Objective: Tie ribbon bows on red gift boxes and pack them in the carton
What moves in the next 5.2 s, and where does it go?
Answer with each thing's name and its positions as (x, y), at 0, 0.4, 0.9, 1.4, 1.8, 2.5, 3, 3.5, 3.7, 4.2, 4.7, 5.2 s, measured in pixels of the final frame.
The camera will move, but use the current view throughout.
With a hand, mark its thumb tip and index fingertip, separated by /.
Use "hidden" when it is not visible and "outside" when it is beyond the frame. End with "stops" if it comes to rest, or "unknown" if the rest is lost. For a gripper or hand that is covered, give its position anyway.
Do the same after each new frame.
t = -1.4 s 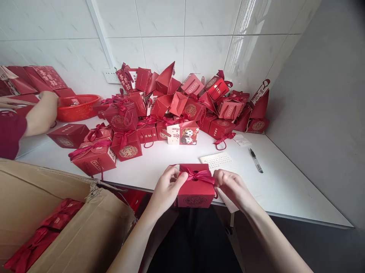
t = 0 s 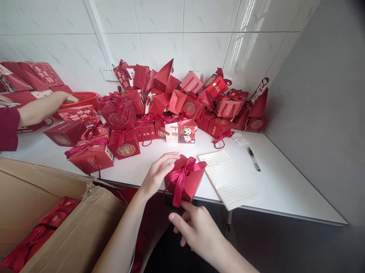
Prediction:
red gift box with crimson bow: (184, 179) (183, 179) (183, 179) (183, 179) (184, 179) (185, 180) (189, 178) (201, 173) (206, 177) (203, 163) (186, 170) (166, 206)
left hand: (174, 162)/(181, 159) (174, 153)/(179, 157) (179, 166)/(182, 165) (170, 159)/(164, 171) (172, 165)/(164, 177) (170, 168)/(166, 180) (174, 165)/(172, 170) (205, 203)/(211, 209) (217, 218)/(223, 227) (107, 222)/(112, 215) outside (61, 167)/(92, 181)
right hand: (170, 212)/(172, 217) (184, 206)/(176, 221) (168, 210)/(161, 226) (204, 164)/(212, 182) (191, 161)/(197, 169) (196, 165)/(202, 174) (195, 193)/(202, 151) (205, 190)/(236, 155) (211, 192)/(250, 162) (217, 154)/(201, 159) (191, 158)/(178, 169) (186, 177)/(159, 190)

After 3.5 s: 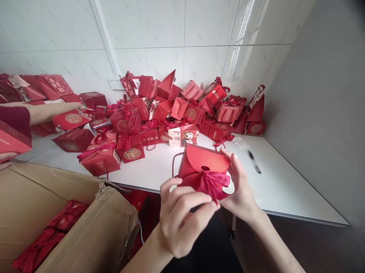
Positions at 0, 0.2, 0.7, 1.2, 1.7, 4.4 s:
red gift box with crimson bow: (204, 172) (208, 175) (205, 163) (190, 170) (173, 201) hidden
left hand: (208, 198)/(213, 203) (219, 211)/(224, 217) (120, 216)/(124, 211) outside/(20, 239) (99, 161)/(114, 176) (154, 157)/(151, 156)
right hand: (207, 189)/(234, 155) (213, 191)/(245, 160) (218, 155)/(203, 160) (194, 159)/(183, 168) (190, 176)/(166, 187) (250, 159)/(252, 160)

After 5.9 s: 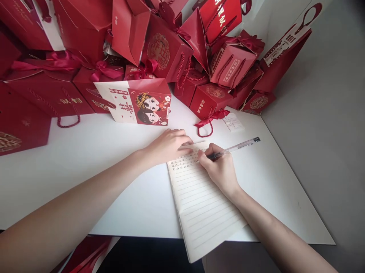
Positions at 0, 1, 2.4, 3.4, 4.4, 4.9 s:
black pen: (233, 149) (229, 149) (279, 164) stops
red and cream cartoon couple box: (137, 103) (137, 103) (130, 109) (294, 101) (283, 123) (283, 123)
small red gift box with gold emblem: (167, 53) (167, 53) (167, 53) (167, 53) (175, 104) (178, 127)
left hand: (190, 150)/(191, 147) (190, 150)/(191, 147) (171, 132)/(169, 141) (166, 122)/(170, 109) (160, 122)/(166, 114) (156, 105)/(161, 100)
right hand: (199, 153)/(208, 164) (200, 155)/(207, 165) (132, 103)/(123, 82) (288, 107)/(296, 117) unknown

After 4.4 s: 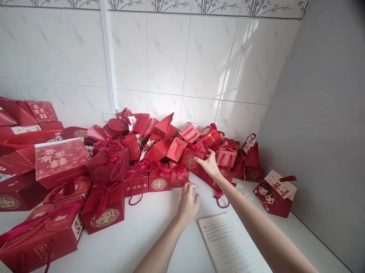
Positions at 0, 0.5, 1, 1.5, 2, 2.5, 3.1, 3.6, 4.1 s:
small red gift box with gold emblem: (203, 183) (209, 199) (208, 190) (215, 192) (214, 191) (213, 191) (213, 190) (214, 192) (225, 193)
left hand: (194, 195)/(198, 189) (193, 184)/(193, 180) (208, 198)/(200, 186) (201, 190)/(197, 191) (204, 195)/(204, 197) (202, 189)/(201, 194) (197, 183)/(196, 186) (167, 162)/(169, 165) (212, 144)/(219, 140)

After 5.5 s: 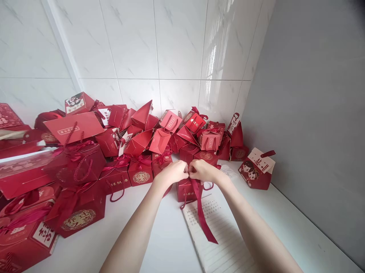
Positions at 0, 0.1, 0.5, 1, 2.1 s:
left hand: (184, 175)/(184, 178) (185, 174)/(185, 176) (185, 173)/(184, 174) (188, 175)/(187, 173) (186, 166)/(184, 171)
right hand: (193, 175)/(193, 178) (193, 175)/(193, 177) (193, 175)/(192, 174) (192, 178)/(191, 176) (187, 172)/(191, 169)

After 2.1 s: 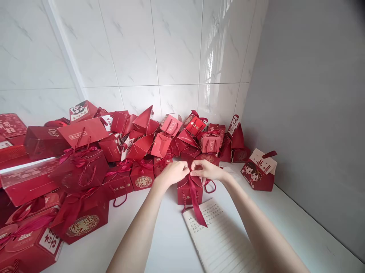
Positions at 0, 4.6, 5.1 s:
right hand: (189, 175)/(193, 172) (187, 176)/(185, 174) (187, 176)/(184, 174)

